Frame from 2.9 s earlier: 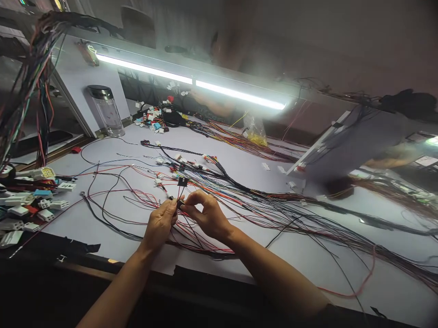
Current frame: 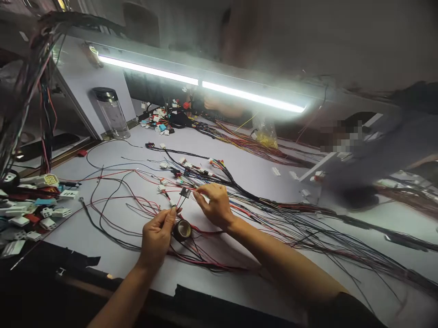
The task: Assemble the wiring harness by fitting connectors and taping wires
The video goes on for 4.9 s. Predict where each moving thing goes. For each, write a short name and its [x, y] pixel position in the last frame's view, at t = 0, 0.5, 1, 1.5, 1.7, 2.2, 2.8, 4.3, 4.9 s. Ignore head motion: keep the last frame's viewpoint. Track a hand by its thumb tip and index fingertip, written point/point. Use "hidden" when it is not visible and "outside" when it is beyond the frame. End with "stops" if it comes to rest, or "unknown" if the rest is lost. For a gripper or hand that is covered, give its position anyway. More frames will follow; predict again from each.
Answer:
roll of black electrical tape: [183, 231] [191, 220] [186, 221] [190, 225] [191, 226] [197, 228] [201, 228] [189, 242] [187, 241]
red and black wire bundle with black connector: [179, 209] [176, 208] [183, 214] [188, 217] [190, 217] [197, 221] [205, 238] [196, 228] [181, 232]
left hand: [176, 211]/[180, 212] [175, 212]/[179, 219] [175, 220]/[186, 213] [183, 226]/[192, 227] [184, 226]/[191, 228] [190, 224]/[192, 226] [200, 243]/[202, 246] [188, 237]/[188, 223] [185, 225]/[183, 217]
right hand: [192, 194]/[193, 196] [185, 231]/[190, 230] [186, 226]/[187, 233] [182, 227]/[194, 240] [182, 229]/[193, 241] [191, 233]/[197, 244] [211, 251]/[197, 241] [188, 262]/[190, 264] [190, 259]/[198, 269]

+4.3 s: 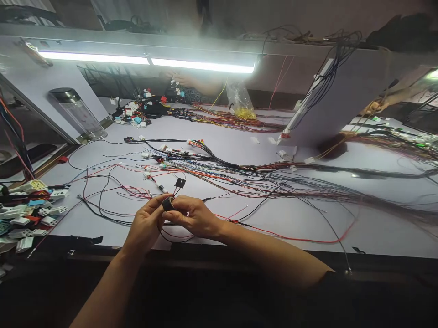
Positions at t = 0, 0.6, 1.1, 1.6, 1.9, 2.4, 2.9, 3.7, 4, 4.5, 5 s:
roll of black electrical tape: [168, 205] [166, 205] [153, 197] [152, 200] [141, 204] [146, 193] [153, 214] [166, 200] [158, 197] [141, 210] [146, 212]
red and black wire bundle with black connector: [173, 195] [158, 198] [142, 191] [146, 192] [149, 188] [145, 177] [143, 186] [148, 191] [142, 188] [137, 188] [143, 191]
left hand: [168, 203]/[169, 194] [160, 193]/[159, 188] [143, 190]/[142, 184] [146, 197]/[153, 190] [147, 188]/[150, 186] [150, 170]/[146, 175] [145, 177]/[143, 180] [150, 186]/[148, 188] [145, 185]/[144, 187] [136, 178]/[132, 179] [150, 194]/[146, 187]
right hand: [165, 216]/[171, 220] [169, 216]/[178, 223] [157, 201]/[161, 207] [157, 201]/[156, 208] [161, 193]/[157, 189] [136, 217]/[141, 201] [159, 216]/[156, 225] [173, 190]/[182, 198] [167, 187]/[169, 197] [147, 210]/[151, 205] [159, 207]/[150, 200]

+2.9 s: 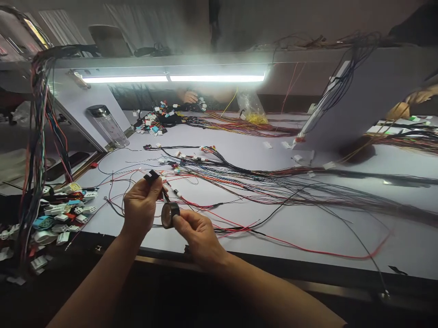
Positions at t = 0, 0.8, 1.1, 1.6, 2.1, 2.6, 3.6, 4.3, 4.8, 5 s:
roll of black electrical tape: [170, 215] [181, 203] [174, 200] [159, 211] [164, 213] [167, 212] [177, 214] [174, 210] [172, 210] [173, 215]
red and black wire bundle with black connector: [161, 189] [165, 194] [161, 190] [156, 191] [161, 193] [161, 194] [164, 203] [163, 194] stops
left hand: [163, 181]/[161, 183] [167, 189]/[165, 191] [163, 188]/[162, 190] [156, 181]/[152, 182] [167, 196]/[163, 190] [171, 196]/[166, 193] [173, 204]/[168, 203] [173, 195]/[167, 192] stops
right hand: [175, 217]/[173, 226] [188, 193]/[195, 202] [182, 190]/[183, 200] [164, 211]/[168, 207] [175, 209]/[167, 202] [159, 227]/[164, 224] [174, 222]/[169, 221] [183, 226]/[183, 213] [170, 226]/[175, 214] [168, 230]/[177, 219]

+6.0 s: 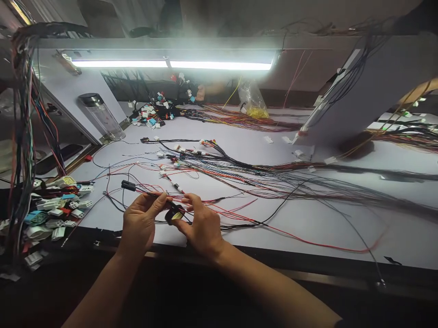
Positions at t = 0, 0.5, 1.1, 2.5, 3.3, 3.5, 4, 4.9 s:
roll of black electrical tape: [174, 215] [180, 221] [178, 222] [185, 204] [178, 209] [172, 208] [170, 218] [188, 208]
red and black wire bundle with black connector: [164, 198] [172, 203] [168, 201] [172, 198] [166, 198] [162, 197] [158, 203] [168, 210]
left hand: [167, 195]/[162, 196] [182, 206]/[184, 209] [180, 202]/[179, 206] [182, 203]/[178, 200] [172, 197]/[168, 197] [167, 196]/[163, 197] [166, 198]/[159, 200] [174, 212]/[169, 208]
right hand: [175, 221]/[182, 198] [186, 217]/[183, 208] [175, 234]/[181, 236] [185, 216]/[190, 208] [209, 212]/[213, 218] [206, 211]/[205, 209] [165, 232]/[177, 227] [194, 197]/[203, 204]

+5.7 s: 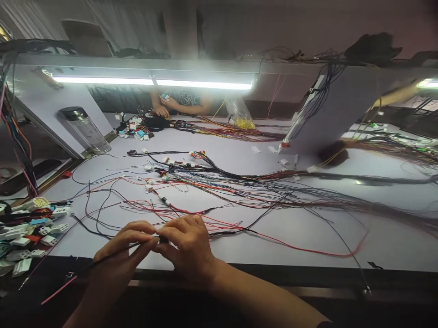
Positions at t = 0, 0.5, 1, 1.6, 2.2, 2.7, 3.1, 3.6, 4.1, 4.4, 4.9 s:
roll of black electrical tape: [164, 241] [161, 255] [165, 251] [159, 251] [160, 249] [161, 254] [159, 261] [161, 267] [158, 271] [165, 268] [167, 245]
red and black wire bundle with black connector: [147, 241] [148, 243] [157, 241] [144, 239] [151, 238] [149, 242] [147, 246] [146, 253] [142, 255] [144, 255] [147, 256]
right hand: [151, 247]/[155, 234] [146, 273]/[156, 242] [146, 269]/[163, 242] [215, 235]/[213, 235] [240, 214]/[232, 211] [221, 236]/[219, 230] [227, 231]/[227, 230] [212, 240]/[208, 239] [152, 296]/[159, 289] [166, 278]/[162, 288] [167, 272]/[165, 250]

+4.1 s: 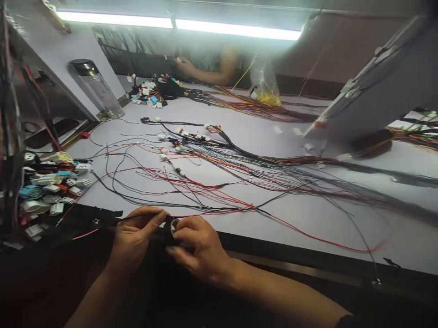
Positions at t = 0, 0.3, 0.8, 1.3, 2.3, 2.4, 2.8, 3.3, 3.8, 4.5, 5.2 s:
roll of black electrical tape: [172, 231] [179, 229] [182, 210] [187, 215] [186, 229] [191, 229] [197, 217] [193, 219] [185, 222] [203, 214] [193, 202]
red and black wire bundle with black connector: [157, 215] [160, 215] [161, 217] [176, 221] [170, 211] [169, 213] [177, 223] [174, 219] [173, 206] [178, 213] [173, 208]
left hand: [167, 215]/[161, 212] [168, 214]/[165, 213] [166, 219]/[162, 215] [177, 224]/[177, 218] [178, 209]/[179, 212] [177, 210]/[179, 212] [184, 223]/[186, 217] [184, 220]/[182, 218] [181, 205]/[177, 206] [184, 214]/[183, 211] [181, 210]/[180, 209]
right hand: [167, 250]/[173, 245] [181, 238]/[176, 245] [182, 233]/[179, 214] [183, 228]/[182, 229] [190, 230]/[190, 241] [192, 228]/[188, 238] [205, 206]/[196, 220] [191, 234]/[190, 230] [205, 228]/[193, 222] [203, 212]/[198, 210] [207, 216]/[207, 200]

